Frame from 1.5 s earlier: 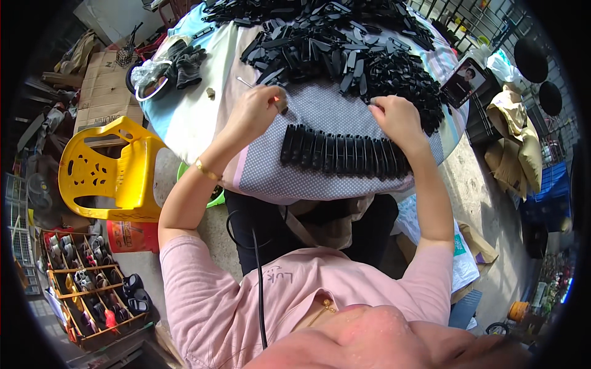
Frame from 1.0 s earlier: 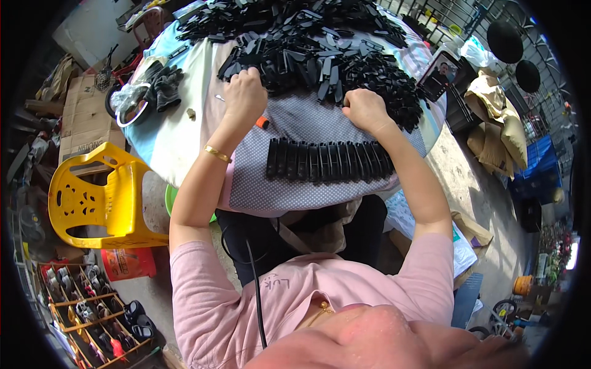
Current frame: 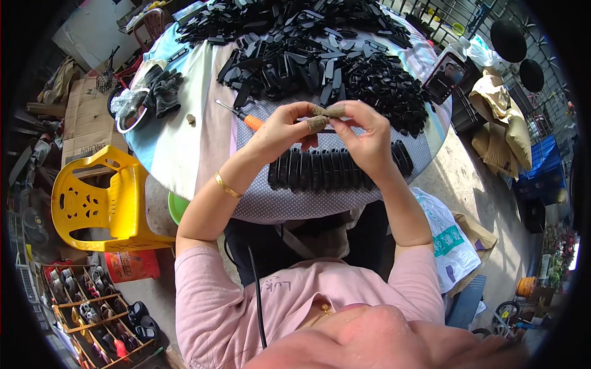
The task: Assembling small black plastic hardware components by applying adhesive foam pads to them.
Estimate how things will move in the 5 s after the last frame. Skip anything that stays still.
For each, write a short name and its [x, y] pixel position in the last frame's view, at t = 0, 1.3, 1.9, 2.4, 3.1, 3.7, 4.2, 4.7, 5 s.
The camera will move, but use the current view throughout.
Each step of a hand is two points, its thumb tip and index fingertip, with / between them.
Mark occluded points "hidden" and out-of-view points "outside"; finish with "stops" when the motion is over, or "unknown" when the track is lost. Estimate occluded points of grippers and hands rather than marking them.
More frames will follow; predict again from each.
long black plastic housing: [314, 130] [316, 129] [264, 162] [260, 173] [261, 183] stops
long black plastic housing: hidden hidden hidden hidden [304, 93] [315, 120] [311, 120] [316, 123] [316, 122]
small black insert: hidden hidden hidden [350, 118] [343, 123] [326, 115] hidden hidden hidden
left hand: [322, 122]/[323, 124] [314, 113]/[322, 102] [257, 157]/[260, 139] [260, 153]/[262, 138] [306, 97]/[307, 94] [329, 138]/[328, 109] [323, 137]/[321, 103] [327, 141]/[329, 113] [327, 140]/[327, 112]
right hand: [333, 120]/[332, 109] [326, 133]/[326, 120] [355, 113]/[361, 111] [352, 122]/[355, 114] [349, 127]/[350, 121] [332, 119]/[337, 112] [328, 136]/[328, 125] [331, 126]/[334, 116] [334, 123]/[337, 114]

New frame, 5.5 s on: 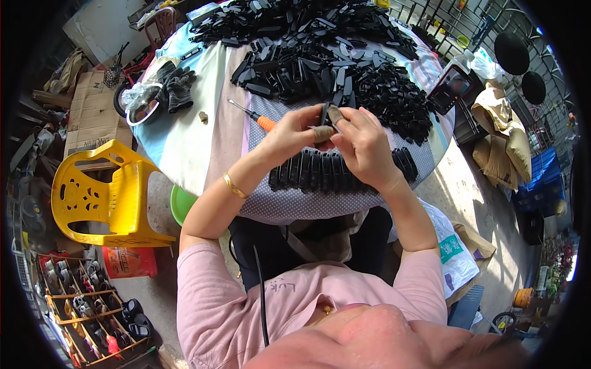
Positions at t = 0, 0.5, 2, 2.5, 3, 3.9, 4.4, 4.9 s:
long black plastic housing: [324, 122] [262, 155] [270, 176] stops
long black plastic housing: hidden hidden [338, 134] [335, 145] [330, 147] [276, 132] [257, 165] [262, 181]
left hand: [330, 131]/[335, 114] [260, 164]/[257, 146] [324, 119]/[330, 115] [327, 133]/[337, 122] [326, 136]/[336, 125] [268, 126]/[273, 116] [258, 149]/[258, 141] [318, 124]/[323, 100]
right hand: [337, 134]/[338, 118] [359, 117]/[361, 111] [341, 136]/[335, 131] [342, 134]/[346, 126] [340, 143]/[343, 136] [353, 137]/[353, 124] [353, 111]/[356, 100] [335, 109]/[332, 111]

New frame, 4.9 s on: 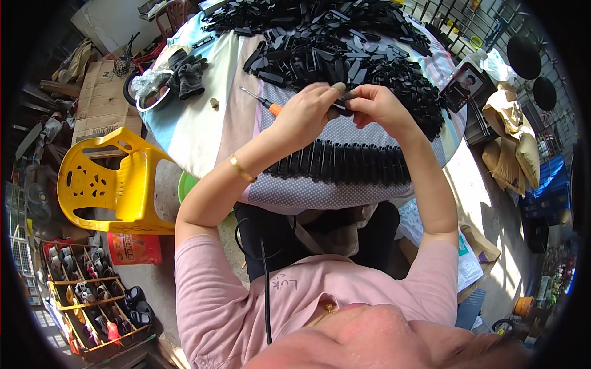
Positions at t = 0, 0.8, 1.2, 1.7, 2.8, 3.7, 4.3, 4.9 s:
long black plastic housing: [340, 107] [330, 103] [327, 106] [338, 116] [271, 103] [260, 147] stops
left hand: [332, 113]/[338, 90] [335, 108]/[336, 99] [321, 93]/[335, 95] [333, 108]/[346, 102] [266, 110]/[271, 90] [324, 106]/[330, 81] [332, 92]/[347, 91] [325, 92]/[334, 89]
right hand: [350, 99]/[347, 101] [361, 98]/[356, 88] [351, 104]/[346, 102] [355, 102]/[354, 93] [383, 101]/[383, 89] [365, 84]/[371, 87] [361, 105]/[362, 102] [351, 98]/[348, 86]

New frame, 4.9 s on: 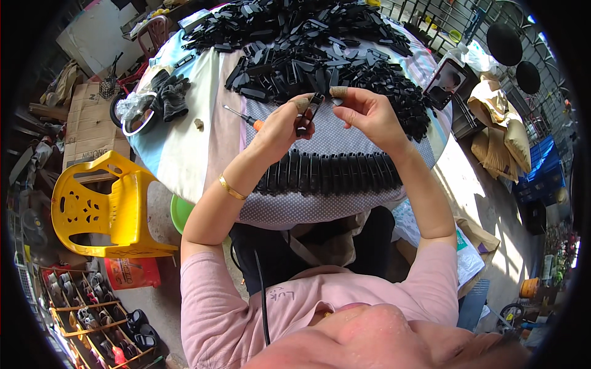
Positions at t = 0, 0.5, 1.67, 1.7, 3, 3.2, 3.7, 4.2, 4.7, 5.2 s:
long black plastic housing: [309, 113] [318, 119] [236, 167] stops
long black plastic housing: hidden hidden hidden hidden [331, 120] [339, 136] [338, 142] [325, 145] [230, 158] [229, 164]
small black insert: hidden hidden hidden hidden [325, 147] [348, 119] [341, 132] hidden hidden hidden
left hand: [307, 104]/[317, 100] [317, 108]/[328, 101] [231, 153]/[240, 141] [230, 151]/[239, 137] [307, 111]/[314, 101] [322, 130]/[331, 118] [328, 140]/[334, 121] [312, 146]/[319, 129] [224, 153]/[228, 141] [253, 123]/[250, 111]
right hand: [334, 108]/[330, 96] [332, 108]/[336, 103] [353, 117]/[351, 115] [353, 118]/[352, 115] [330, 147]/[326, 141] [352, 126]/[349, 116] [345, 136]/[348, 131] [329, 150]/[337, 135] [366, 114]/[370, 105] [358, 111]/[366, 107]

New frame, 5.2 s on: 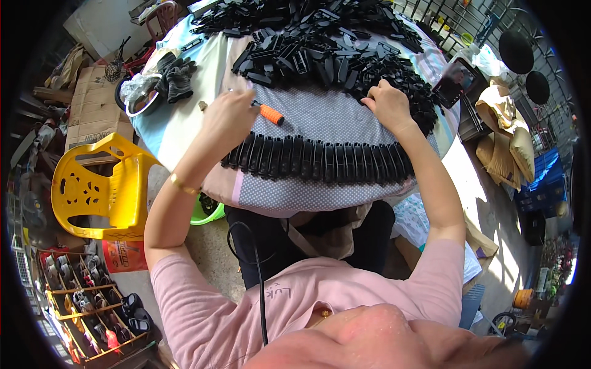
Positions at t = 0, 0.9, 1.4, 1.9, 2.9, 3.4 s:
long black plastic housing: hidden [330, 88] [333, 118] [321, 127] [217, 153] [217, 153]
small black insert: hidden [360, 105] [339, 104] hidden hidden hidden
small black insert: hidden hidden hidden hidden [363, 100] [373, 116]
left hand: [255, 108]/[253, 96] [320, 77]/[330, 77] [326, 107]/[339, 107] [320, 111]/[331, 108] [242, 110]/[242, 100] [321, 85]/[328, 83]
right hand: [362, 102]/[371, 99] [366, 108]/[363, 96] [345, 107]/[349, 100] [335, 124]/[337, 115] [368, 101]/[370, 98] [378, 122]/[379, 117]

